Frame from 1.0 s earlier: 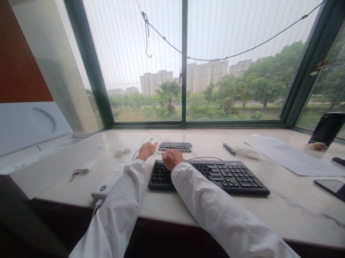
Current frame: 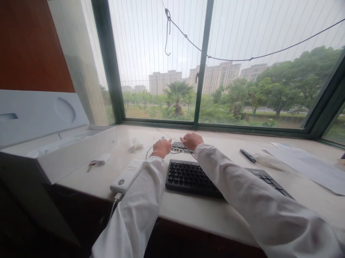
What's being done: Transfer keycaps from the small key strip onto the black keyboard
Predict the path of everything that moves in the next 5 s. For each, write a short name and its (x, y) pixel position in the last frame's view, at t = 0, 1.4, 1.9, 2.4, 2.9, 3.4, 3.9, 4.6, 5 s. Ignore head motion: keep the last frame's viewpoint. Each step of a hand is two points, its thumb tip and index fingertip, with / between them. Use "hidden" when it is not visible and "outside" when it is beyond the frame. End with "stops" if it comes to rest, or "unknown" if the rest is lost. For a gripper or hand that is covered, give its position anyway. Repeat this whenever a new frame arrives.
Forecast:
small black keycap: hidden (176, 142) (175, 139) (174, 159) (172, 163) stops
left hand: (171, 140)/(166, 145) (171, 147)/(166, 148) (169, 146)/(165, 147) (170, 159)/(164, 160) (173, 163)/(164, 165) (173, 165)/(166, 167) (172, 168)/(166, 168) stops
right hand: (180, 139)/(185, 145) (175, 143)/(177, 141) (174, 139)/(176, 138) (173, 157)/(176, 157) (172, 164)/(175, 163) (172, 165)/(174, 161) (172, 165)/(179, 160) (173, 165)/(179, 159) (173, 167)/(178, 163)

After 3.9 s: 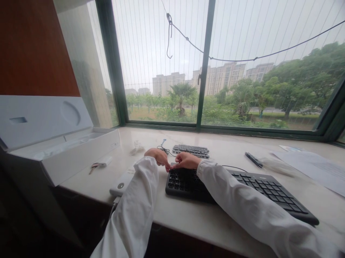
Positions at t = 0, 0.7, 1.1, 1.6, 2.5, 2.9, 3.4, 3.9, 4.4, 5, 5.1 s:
right hand: (173, 169)/(180, 163) (174, 169)/(180, 163) (174, 171)/(179, 167) (190, 163)/(193, 165) (257, 169)/(260, 170) (253, 168)/(257, 168) (251, 166)/(253, 169) (248, 163)/(250, 167) stops

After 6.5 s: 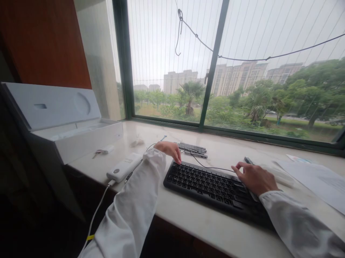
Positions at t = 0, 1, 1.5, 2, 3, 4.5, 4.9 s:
right hand: (233, 168)/(237, 170) (184, 167)/(188, 168) (184, 167)/(188, 168) (185, 167)/(188, 168) (182, 166)/(181, 165) (180, 166)/(180, 166) (190, 157)/(190, 158)

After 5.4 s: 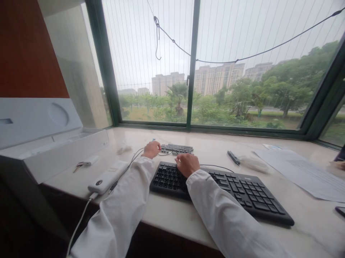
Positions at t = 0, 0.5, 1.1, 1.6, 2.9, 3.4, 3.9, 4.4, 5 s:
small black keycap: hidden hidden (168, 144) (168, 141) (165, 155) (167, 162) (169, 164) (169, 167) (169, 167)
left hand: (160, 150)/(160, 150) (169, 142)/(168, 142) (169, 144)/(168, 143) (170, 141)/(169, 139) (167, 155)/(165, 155) (168, 163)/(168, 160) (168, 164)/(169, 162) (167, 167)/(168, 164) (167, 168)/(168, 165)
right hand: (177, 159)/(179, 161) (177, 159)/(179, 162) (179, 161)/(178, 162) (179, 161)/(178, 163) (173, 160)/(174, 156) (169, 163)/(170, 158) (170, 165)/(171, 161) (170, 167)/(171, 165) (170, 168)/(171, 166)

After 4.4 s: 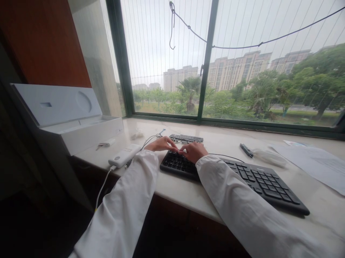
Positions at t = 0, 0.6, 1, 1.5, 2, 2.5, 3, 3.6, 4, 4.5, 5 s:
left hand: (177, 151)/(177, 150) (176, 153)/(177, 150) (176, 154)/(177, 151) (176, 154)/(177, 151) (177, 153)/(177, 151) (178, 154)/(176, 152) (178, 154)/(177, 152) (178, 155)/(177, 153) (174, 135)/(172, 137) (166, 133)/(164, 141) (164, 133)/(164, 143)
right hand: (179, 152)/(180, 151) (179, 153)/(180, 152) (179, 153)/(180, 152) (179, 153)/(180, 152) (178, 153)/(179, 152) (177, 154)/(179, 153) (176, 154)/(179, 153) (176, 154)/(180, 154) (188, 140)/(189, 141) (190, 141)/(193, 148) (184, 152)/(178, 151)

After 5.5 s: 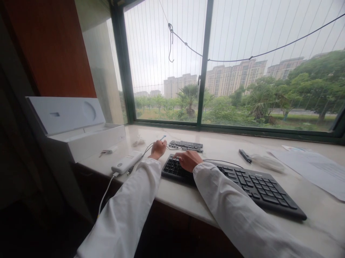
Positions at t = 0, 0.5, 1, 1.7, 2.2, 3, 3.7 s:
right hand: (181, 159)/(174, 157) (183, 157)/(176, 156) (182, 157)/(175, 155) (176, 153)/(182, 156) (181, 152)/(186, 159) (185, 145)/(186, 158) (183, 146)/(187, 158)

